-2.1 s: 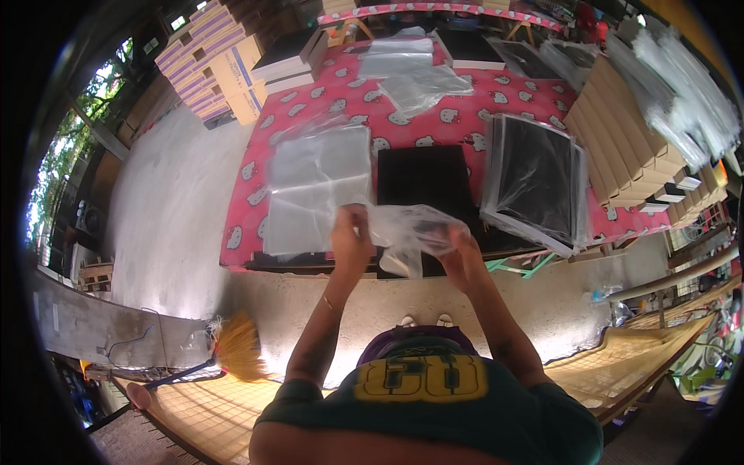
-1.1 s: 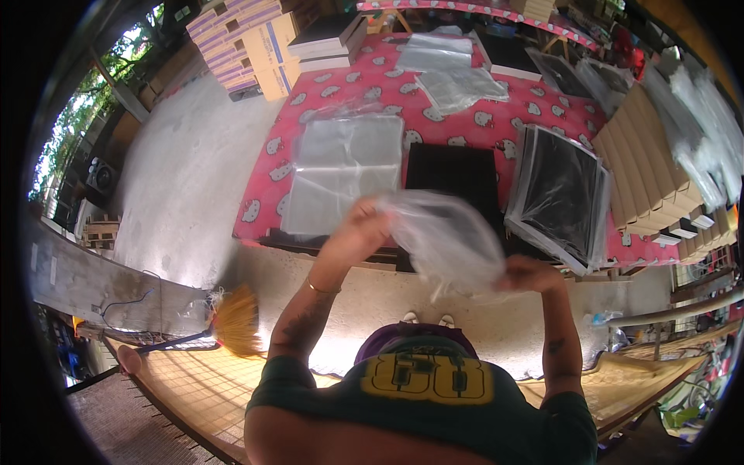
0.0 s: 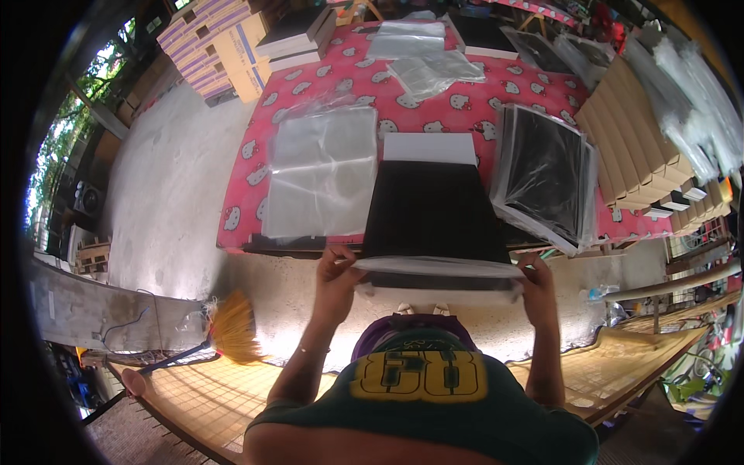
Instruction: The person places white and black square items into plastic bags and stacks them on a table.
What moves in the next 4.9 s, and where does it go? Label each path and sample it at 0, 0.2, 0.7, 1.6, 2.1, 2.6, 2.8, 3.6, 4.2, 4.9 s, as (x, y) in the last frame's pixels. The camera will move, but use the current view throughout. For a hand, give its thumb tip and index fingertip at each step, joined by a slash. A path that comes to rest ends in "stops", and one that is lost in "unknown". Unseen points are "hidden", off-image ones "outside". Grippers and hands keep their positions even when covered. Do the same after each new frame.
clear plastic bag: (437, 274) (443, 230) (442, 181) (423, 96) (505, 105) (552, 112) (540, 129) (564, 179) (576, 179) (576, 179)
black and white board: (432, 221) (443, 215) (441, 181) (423, 96) (505, 105) (552, 112) (540, 129) (564, 180) (576, 179) (576, 179)
clear plastic bag: hidden hidden hidden hidden hidden hidden hidden (315, 173) (425, 207) (427, 221)
left hand: (362, 267)/(357, 252) (304, 201)/(318, 179) (360, 221)/(366, 212) (391, 184)/(392, 173) (443, 185)/(433, 169) (453, 199)/(456, 189) (463, 204)/(467, 199) (365, 174)/(360, 171) (405, 199)/(403, 199) (380, 194)/(385, 207)
right hand: (515, 279)/(516, 271) (579, 229)/(568, 194) (495, 232)/(488, 229) (529, 215)/(524, 203) (556, 195)/(553, 180) (583, 209)/(576, 189) (586, 213)/(584, 192) (529, 192)/(529, 189) (448, 220)/(448, 214) (468, 232)/(469, 208)

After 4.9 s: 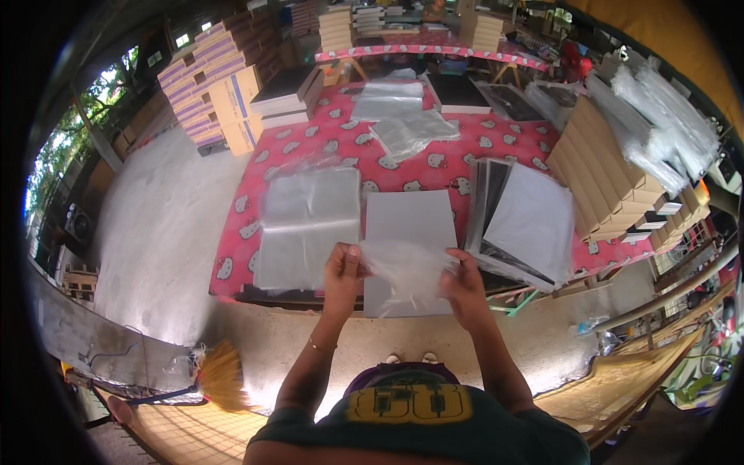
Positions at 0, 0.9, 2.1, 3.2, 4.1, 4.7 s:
clear plastic bag: (405, 272) (425, 268) (414, 309) (416, 269) (469, 191) (526, 215)
black and white board: (410, 244) (410, 244) (410, 244) (417, 256) (469, 190) (526, 215)
left hand: (362, 250)/(367, 261) (383, 273)/(384, 255) (355, 309)/(366, 311) (297, 251)/(315, 226) (412, 240)/(416, 243) (318, 268)/(317, 268)
right hand: (442, 280)/(442, 258) (485, 273)/(491, 270) (493, 293)/(479, 300) (536, 251)/(520, 223) (517, 244)/(520, 237) (562, 260)/(564, 257)

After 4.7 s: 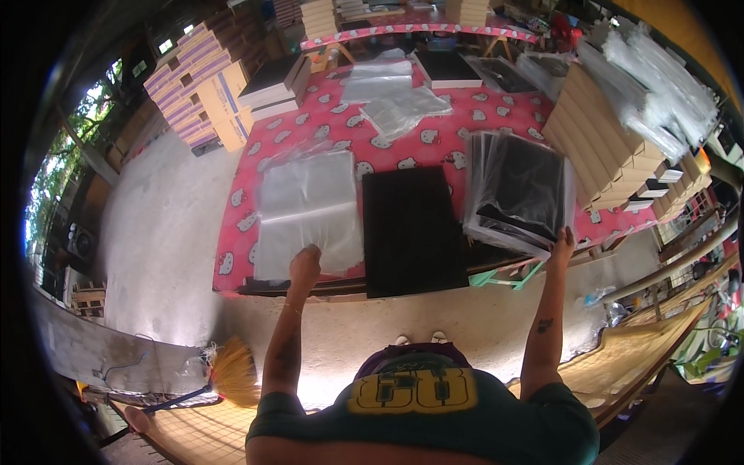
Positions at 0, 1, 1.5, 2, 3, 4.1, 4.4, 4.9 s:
clear plastic bag: (308, 215) (355, 241) (410, 273) (397, 270) (421, 291) (424, 302) (402, 218) (409, 250)
black and white board: (412, 229) (412, 229) (412, 229) (412, 229) (412, 229) (399, 251) (391, 210) (408, 246)
left hand: (318, 254)/(317, 253) (377, 252)/(374, 251) (380, 275)/(385, 272) (355, 268)/(361, 268) (355, 301)/(371, 309) (350, 304)/(349, 288) (301, 228)/(310, 200) (345, 283)/(344, 274)
right hand: (565, 230)/(567, 227) (413, 252)/(414, 253) (434, 276)/(427, 271) (471, 263)/(471, 255) (509, 265)/(497, 276) (495, 292)/(493, 274) (519, 214)/(505, 189) (464, 257)/(456, 252)

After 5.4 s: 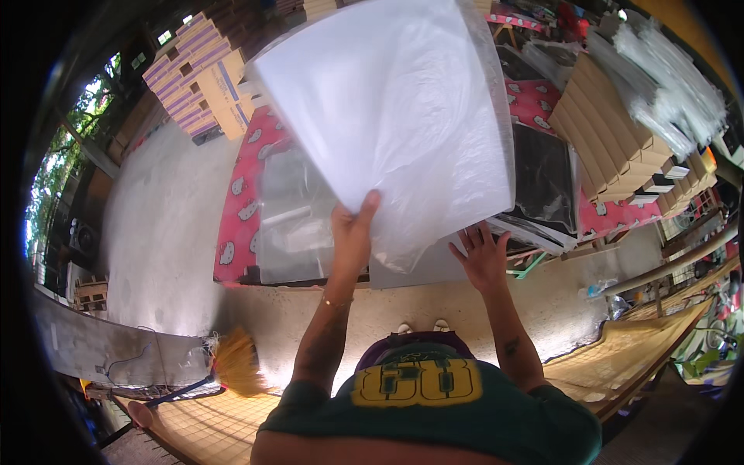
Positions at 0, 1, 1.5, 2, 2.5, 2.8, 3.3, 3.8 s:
clear plastic bag: (395, 134) (530, 181) stops
black and white board: (389, 122) (530, 181) stops
clear plastic bag: hidden (315, 210) (328, 215) (366, 196) (371, 228) (375, 239) (372, 248) (372, 257)
left hand: (379, 196)/(382, 193) (314, 222)/(310, 219) (301, 201)/(308, 204) (326, 137)/(333, 136) (375, 215)/(371, 227) (374, 221)/(367, 228) (383, 246)/(380, 238) (374, 245)/(368, 241)
right hand: (494, 230)/(482, 223) (569, 261)/(579, 268) (457, 327)/(459, 327) (352, 255)/(351, 232) (401, 233)/(394, 228) (411, 226)/(410, 232) (397, 239)/(394, 232) (392, 252)/(389, 240)

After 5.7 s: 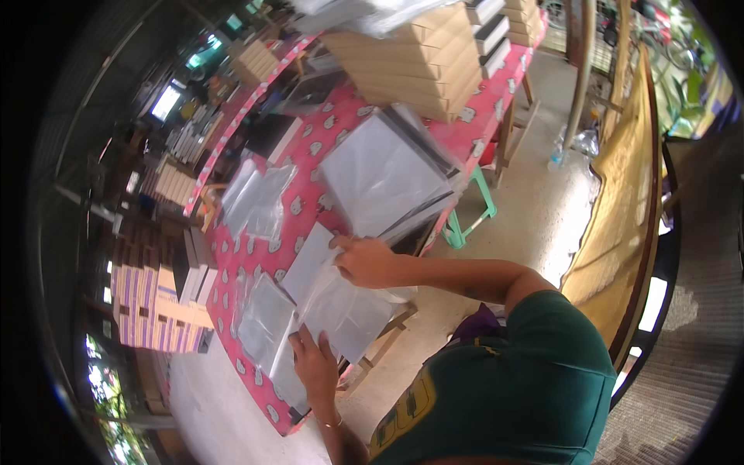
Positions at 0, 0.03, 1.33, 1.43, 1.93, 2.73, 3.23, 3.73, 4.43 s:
clear plastic bag: (343, 305) (349, 300) (355, 304) (367, 298) (349, 317) (368, 328) (370, 342) (312, 356) (238, 317)
black and white board: (331, 288) (331, 288) (331, 288) (331, 288) (331, 288) (331, 288) (343, 292) (331, 314) (272, 294)
left hand: (327, 339)/(313, 327) (329, 337)/(312, 326) (277, 346)/(270, 330) (291, 349)/(280, 329) (301, 356)/(309, 351) (357, 394)/(361, 387) (364, 373)/(353, 363) (343, 383)/(338, 381) (285, 356)/(282, 343)
right hand: (346, 278)/(330, 259) (343, 277)/(330, 260) (359, 234)/(349, 247) (359, 217)/(353, 231) (319, 285)/(324, 287) (384, 275)/(379, 285) (421, 298)/(411, 283) (409, 291)/(403, 285) (340, 250)/(336, 254)

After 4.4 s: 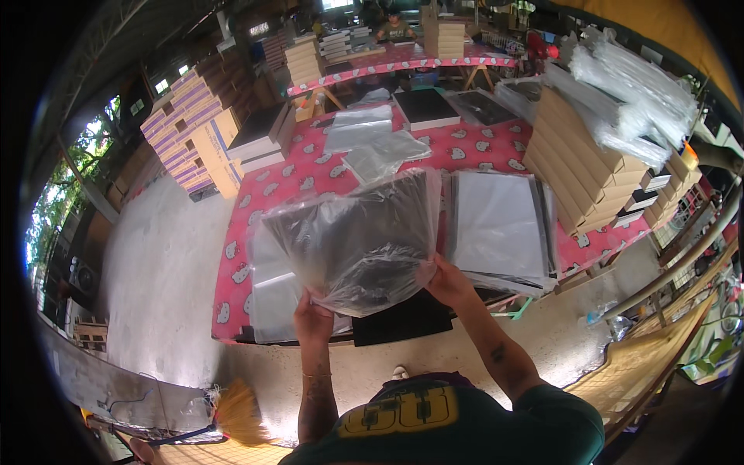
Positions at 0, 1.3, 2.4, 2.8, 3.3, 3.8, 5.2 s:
clear plastic bag: (355, 244) (493, 223) (486, 229) stops
black and white board: (358, 238) (493, 221) (486, 229) stops
clear plastic bag: hidden hidden (295, 276) (327, 291) (420, 298) (434, 297) (422, 310)
clear plastic bag: hidden hidden hidden hidden (294, 318) (321, 289) (297, 268)
left hand: (304, 292)/(311, 279) (447, 259)/(451, 255) (321, 313)/(317, 312) (343, 297)/(343, 291) (205, 281)/(210, 276) (337, 335)/(342, 319) (333, 283)/(323, 267)
right hand: (439, 255)/(433, 255) (533, 263)/(540, 252) (460, 281)/(460, 271) (346, 310)/(342, 301) (485, 263)/(480, 260) (506, 259)/(499, 254) (445, 275)/(438, 276)

